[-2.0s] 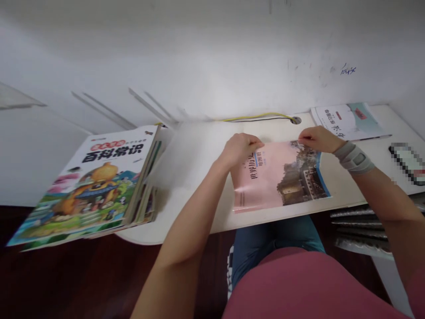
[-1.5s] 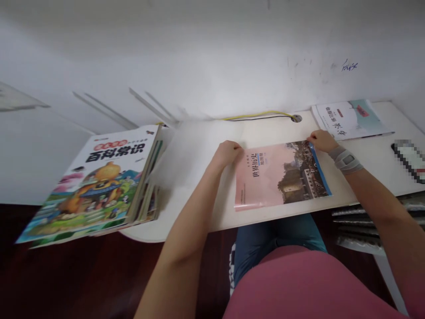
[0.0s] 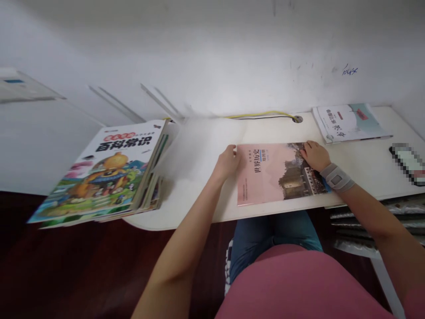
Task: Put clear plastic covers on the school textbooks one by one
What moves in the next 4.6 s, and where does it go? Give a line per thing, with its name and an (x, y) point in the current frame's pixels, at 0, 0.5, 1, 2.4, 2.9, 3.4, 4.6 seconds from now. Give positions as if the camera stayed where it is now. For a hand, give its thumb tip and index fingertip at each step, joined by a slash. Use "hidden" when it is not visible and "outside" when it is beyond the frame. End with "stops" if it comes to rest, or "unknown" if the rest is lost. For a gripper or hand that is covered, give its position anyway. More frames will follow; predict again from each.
pink history textbook: (282, 174) (285, 180) (282, 181) (330, 119) (344, 122) hidden (352, 123)
left hand: (241, 156)/(237, 148) (234, 185)/(234, 185) (250, 185)/(244, 191) (296, 132)/(294, 119) (321, 121)/(317, 112) unknown
right hand: (301, 151)/(304, 147) (304, 155)/(305, 149) (304, 155)/(305, 149) (341, 173)/(336, 167) (338, 173)/(335, 167) (340, 173)/(337, 166) (266, 170)/(272, 148)

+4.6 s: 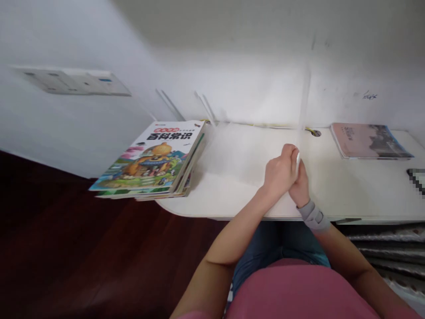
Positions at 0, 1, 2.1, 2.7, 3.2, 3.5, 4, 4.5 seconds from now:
encyclopedia book with pumpkin house picture: (157, 154) (157, 154) hidden (293, 170) (291, 171) (279, 170) (274, 168) (274, 169)
clear plastic book cover: (303, 120) (284, 173) stops
left hand: (295, 152)/(294, 152) (240, 182)/(237, 178) unknown
right hand: (287, 173)/(295, 154) (334, 206)/(331, 193) (325, 197)/(325, 185) (327, 196)/(325, 185) (328, 197)/(326, 185) (329, 197)/(325, 185) (329, 197)/(326, 185) (288, 206)/(285, 193)

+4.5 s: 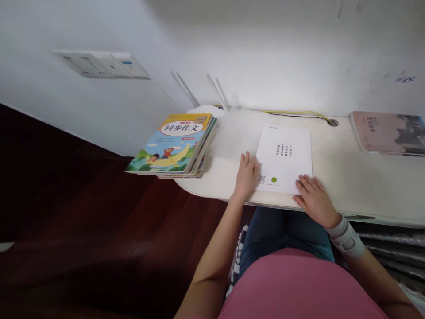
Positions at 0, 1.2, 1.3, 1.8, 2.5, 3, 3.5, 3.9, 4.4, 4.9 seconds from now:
encyclopedia book with pumpkin house picture: (284, 158) (292, 159) (291, 159) (284, 156) (283, 154) (290, 158) (293, 159) (294, 160) stops
left hand: (257, 165)/(257, 159) (316, 194)/(311, 156) (313, 194)/(307, 155) (284, 184)/(279, 158) (256, 169)/(235, 151) (323, 191)/(332, 173) (337, 199)/(336, 179) (347, 201)/(342, 181) (348, 211)/(343, 187) (350, 210)/(343, 186)
right hand: (295, 196)/(294, 183) (309, 178)/(308, 168) (307, 177)/(306, 168) (279, 176)/(280, 171) (287, 170)/(290, 165) (337, 183)/(341, 173) (347, 187)/(346, 172) (351, 187)/(350, 174) (351, 188)/(351, 176) (352, 192)/(351, 182)

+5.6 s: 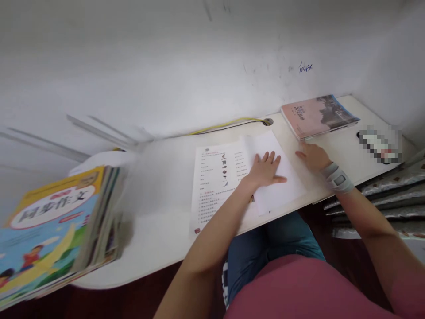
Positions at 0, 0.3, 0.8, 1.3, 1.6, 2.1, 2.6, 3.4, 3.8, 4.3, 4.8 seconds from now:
left hand: (287, 181)/(279, 157) (288, 181)/(280, 157) (285, 179)/(280, 157) (284, 165)/(277, 144) (287, 163)/(279, 143) (289, 192)/(283, 169) unknown
right hand: (294, 154)/(296, 145) (287, 161)/(285, 146) (286, 164)/(284, 155) (287, 163)/(285, 154) (289, 165)/(286, 154) (307, 181)/(306, 168) (311, 172)/(309, 161) (314, 160)/(309, 151) (316, 155)/(312, 147) (316, 157)/(314, 149) (312, 155)/(307, 155)

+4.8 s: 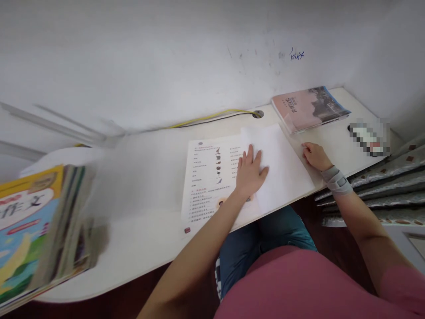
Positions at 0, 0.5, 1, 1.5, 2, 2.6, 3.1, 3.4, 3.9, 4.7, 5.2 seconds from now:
encyclopedia book with pumpkin house picture: (239, 176) (223, 185) (225, 186) (224, 184) (226, 183) (226, 184) (229, 183) stops
clear plastic book cover: (251, 173) (238, 179) stops
left hand: (267, 168)/(260, 153) (240, 166)/(228, 154) (244, 168)/(231, 156) (248, 168)/(234, 154) (242, 171)/(238, 157) (245, 170)/(236, 155) (235, 131)/(232, 128) (243, 130)/(243, 132) (246, 129)/(246, 133) (253, 179)/(237, 163) (262, 183)/(249, 166)
right hand: (304, 150)/(299, 149) (272, 162)/(270, 149) (256, 195)/(260, 170) (247, 223)/(252, 192) (248, 226)/(246, 191) (278, 197)/(274, 185) (283, 135)/(281, 132) (273, 140)/(272, 132) (278, 138)/(278, 127) (300, 165)/(293, 162) (301, 165)/(295, 163)

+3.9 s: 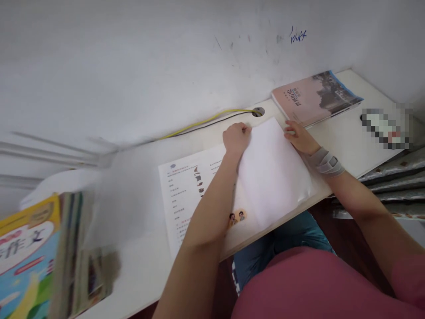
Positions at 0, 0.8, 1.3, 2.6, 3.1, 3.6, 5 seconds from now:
encyclopedia book with pumpkin house picture: (235, 188) (236, 193) (238, 191) (242, 189) (243, 190) (244, 186) (276, 171)
clear plastic book cover: (246, 183) (247, 188) (248, 188) (244, 190) (245, 191) (244, 189) (238, 193)
left hand: (248, 129)/(248, 133) (262, 185)/(243, 169) (272, 189)/(255, 170) (183, 216)/(172, 205) (179, 217)/(177, 205) (178, 220)/(180, 224) (259, 188)/(249, 171)
right hand: (284, 136)/(282, 124) (311, 164)/(302, 161) (312, 164)/(304, 162) (239, 182)/(233, 171) (255, 188)/(248, 176) (252, 200)/(249, 184) (302, 162)/(297, 148)

